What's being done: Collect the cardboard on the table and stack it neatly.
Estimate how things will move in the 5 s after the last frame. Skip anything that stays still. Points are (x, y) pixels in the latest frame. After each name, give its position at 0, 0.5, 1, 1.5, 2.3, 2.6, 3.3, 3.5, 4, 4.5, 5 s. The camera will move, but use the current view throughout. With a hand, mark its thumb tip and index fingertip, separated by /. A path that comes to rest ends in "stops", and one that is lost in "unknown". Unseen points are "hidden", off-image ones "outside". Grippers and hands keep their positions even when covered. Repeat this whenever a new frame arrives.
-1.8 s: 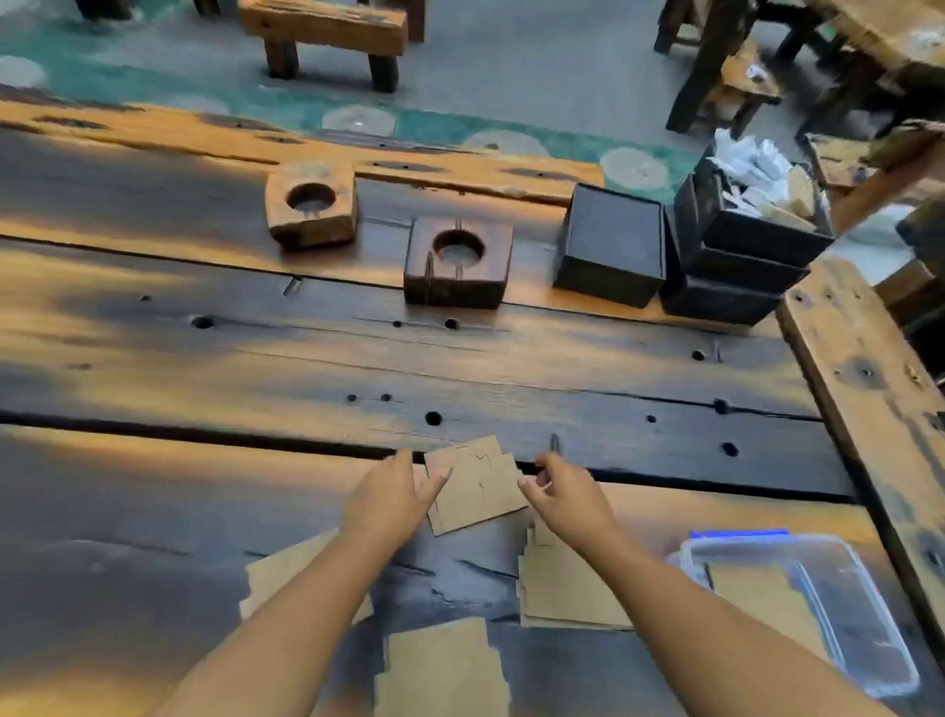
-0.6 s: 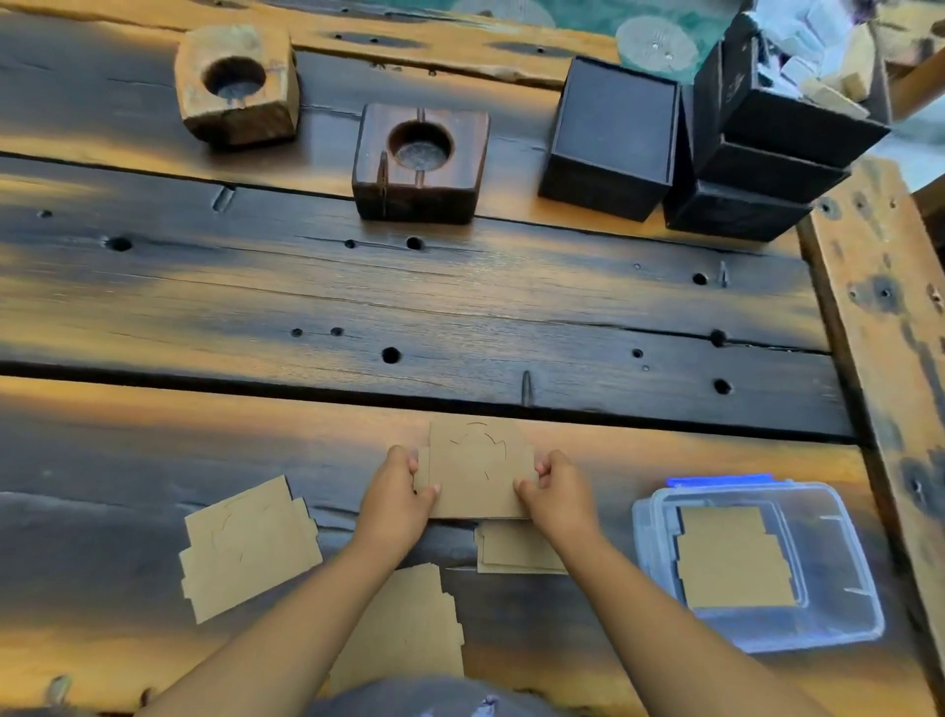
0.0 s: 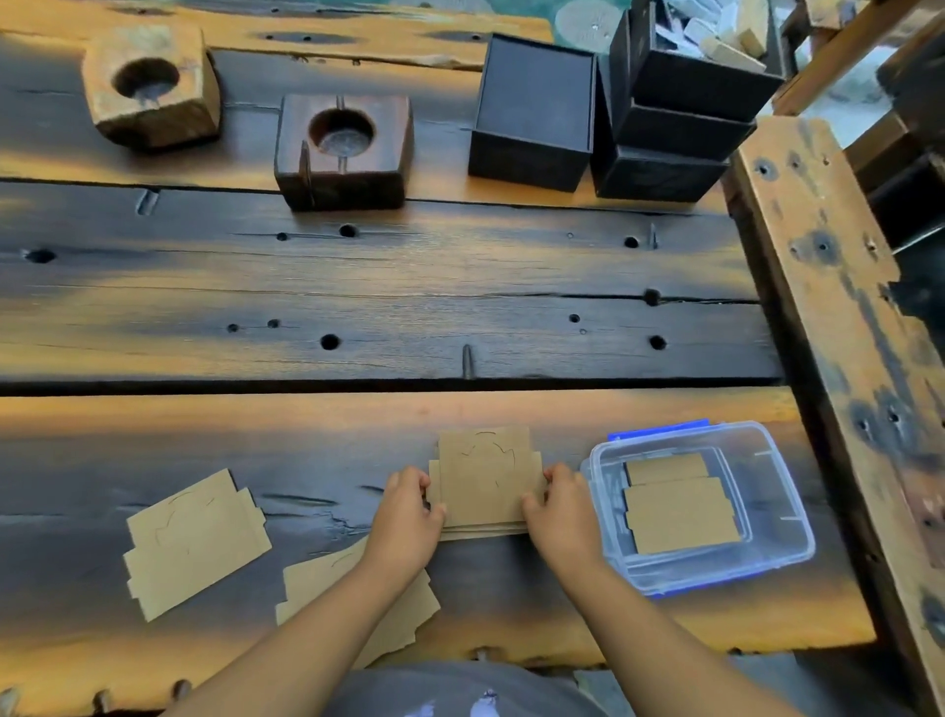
brown die-cut cardboard stack: (484, 478) (485, 481) (473, 489) (371, 564) (365, 600) (361, 609) (191, 553) (187, 535) (187, 535) (191, 529) (352, 547)
brown cardboard sheets: (484, 532) (487, 532) (476, 543) (378, 634) hidden hidden hidden hidden hidden hidden hidden
brown cardboard sheets: (362, 599) (362, 599) (362, 599) (362, 599) (382, 657) hidden hidden hidden hidden hidden hidden
left hand: (438, 500)/(431, 487) (439, 501)/(427, 485) (439, 508)/(420, 496) (331, 610)/(317, 591) (327, 650)/(290, 624) (333, 662)/(302, 649) (160, 602)/(133, 584) (150, 582)/(131, 570) (151, 576)/(130, 567) (155, 564)/(129, 567) (314, 567)/(286, 555)
right hand: (531, 493)/(542, 482) (527, 494)/(542, 476) (509, 495)/(527, 485) (422, 551)/(435, 537) (397, 587)/(421, 562) (389, 605)/(414, 567) (225, 546)/(259, 516) (217, 529)/(253, 500) (215, 523)/(250, 492) (222, 523)/(264, 495) (378, 560)/(400, 532)

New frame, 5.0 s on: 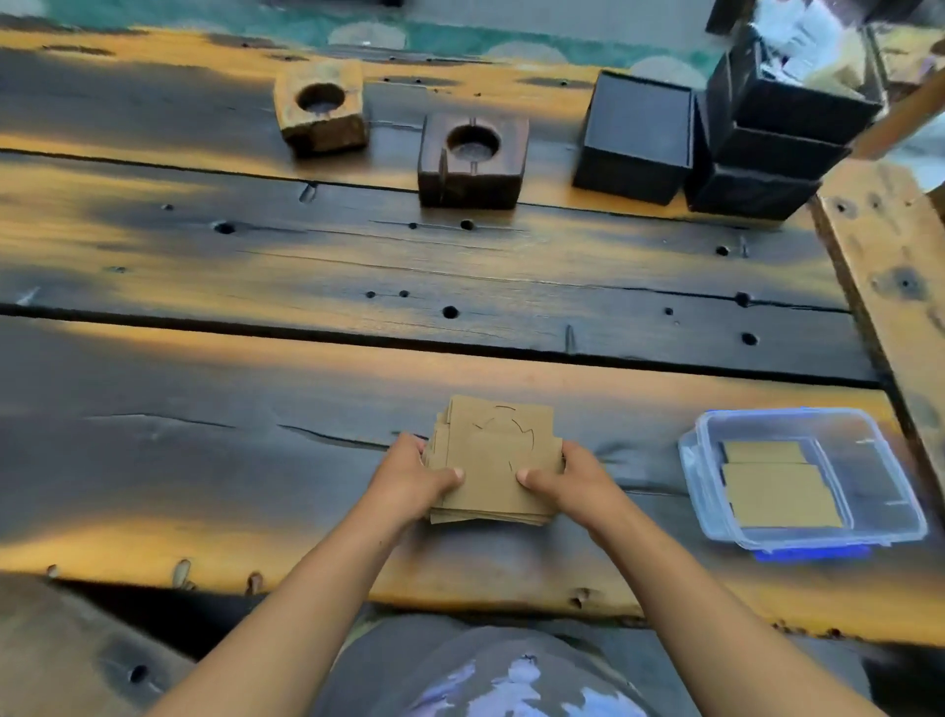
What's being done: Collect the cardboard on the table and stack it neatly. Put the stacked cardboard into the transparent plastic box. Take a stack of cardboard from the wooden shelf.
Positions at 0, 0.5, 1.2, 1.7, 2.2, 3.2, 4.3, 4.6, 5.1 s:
brown die-cut cardboard stack: (496, 458) (783, 527) (850, 467) (814, 478) (800, 489) (864, 496) hidden hidden hidden
left hand: (464, 470)/(439, 459) (744, 546)/(724, 525) (803, 477)/(779, 459) (797, 497)/(773, 492) (780, 500)/(763, 502) (864, 492)/(835, 471) unknown
right hand: (517, 472)/(533, 455) (806, 543)/(819, 534) (881, 479)/(898, 472) (838, 485)/(837, 468) (825, 495)/(830, 491) (930, 514)/(929, 509) unknown

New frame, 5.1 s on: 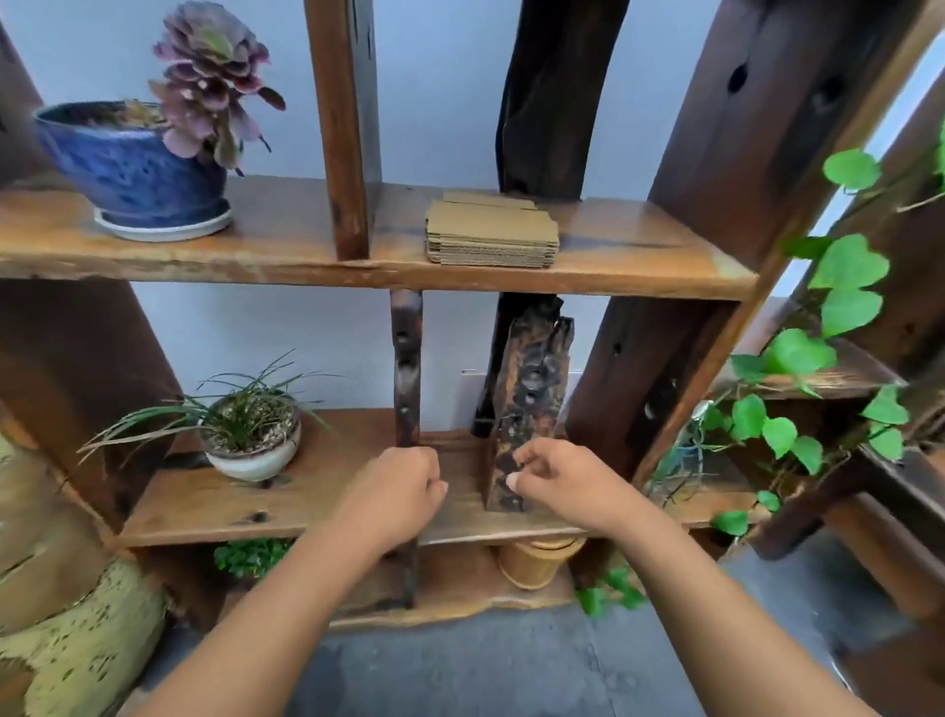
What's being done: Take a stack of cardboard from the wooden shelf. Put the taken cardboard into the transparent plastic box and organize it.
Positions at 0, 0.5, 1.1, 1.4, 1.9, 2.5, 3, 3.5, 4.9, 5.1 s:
thick stack of plain cardboard: (492, 231) (492, 231) (502, 235) (500, 235) (537, 293) (599, 638) outside hidden hidden hidden
left hand: (443, 482)/(431, 492) (460, 246)/(447, 255) (471, 229)/(433, 236) (471, 230)/(439, 238) (497, 305)/(463, 301) (556, 643)/(543, 646) outside outside unknown
right hand: (505, 477)/(510, 461) (540, 236)/(544, 242) (536, 223)/(558, 226) (531, 232)/(553, 228) (574, 310)/(588, 301) (635, 681)/(651, 678) outside unknown

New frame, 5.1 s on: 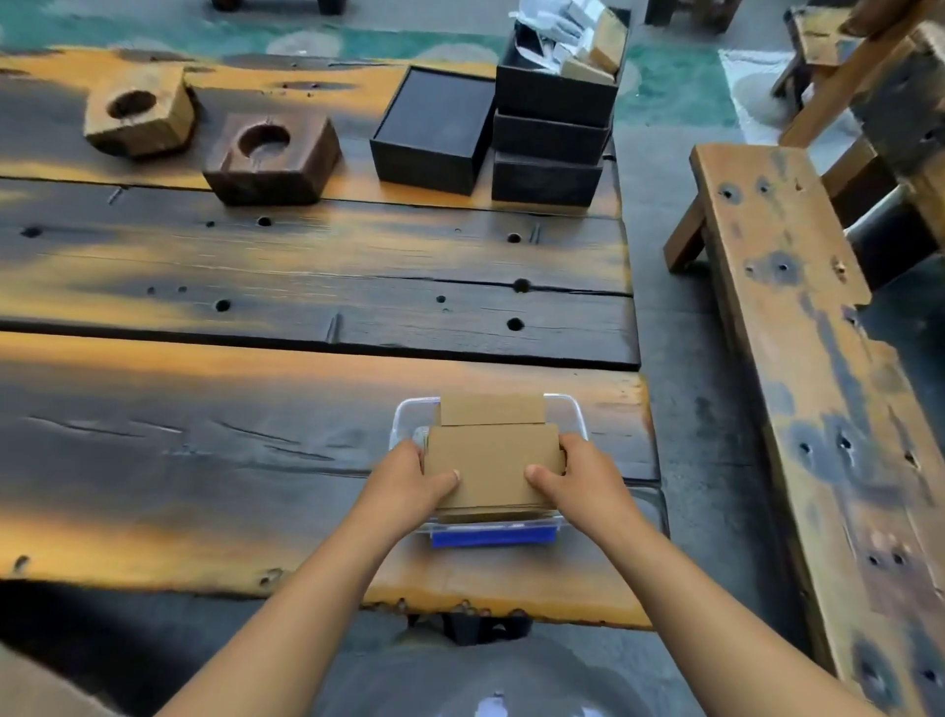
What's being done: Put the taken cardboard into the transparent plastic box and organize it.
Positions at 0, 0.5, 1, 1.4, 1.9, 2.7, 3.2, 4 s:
thick stack of plain cardboard: (492, 455) (495, 473) (495, 475) (497, 470) (495, 472) (495, 479) (495, 467) (494, 477)
left hand: (456, 469)/(437, 471) (463, 488)/(443, 487) (464, 487)/(436, 460) (469, 479)/(456, 450) (477, 475)/(466, 455) (485, 474)/(471, 466) (486, 468)/(457, 457) (476, 489)/(450, 457)
right hand: (527, 465)/(540, 453) (525, 487)/(542, 472) (525, 486)/(545, 454) (507, 467)/(533, 449) (499, 466)/(520, 458) (498, 458)/(522, 447) (498, 448)/(510, 426) (498, 460)/(519, 445)

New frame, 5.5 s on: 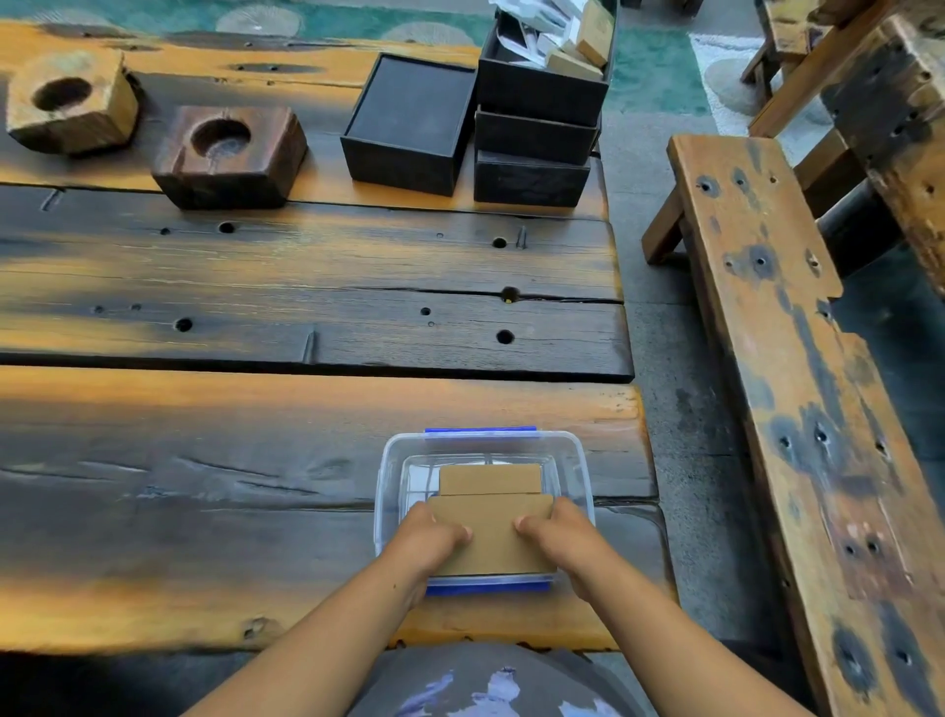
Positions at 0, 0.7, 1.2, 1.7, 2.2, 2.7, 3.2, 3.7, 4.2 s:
thick stack of plain cardboard: (492, 520) (495, 522) (494, 520) (491, 530) (491, 532) (488, 533) (488, 534) (486, 535) (482, 539)
left hand: (475, 530)/(454, 516) (474, 534)/(458, 513) (477, 526)/(456, 499) (484, 533)/(444, 499) (479, 546)/(441, 502) (480, 549)/(448, 503) (465, 539)/(453, 523) (454, 542)/(447, 522) (453, 547)/(436, 523)
right hand: (513, 517)/(529, 511) (515, 513)/(534, 507) (504, 510)/(528, 501) (497, 529)/(528, 511) (494, 526)/(527, 513) (496, 527)/(526, 508) (507, 542)/(529, 530) (503, 540)/(524, 528) (500, 545)/(532, 529)

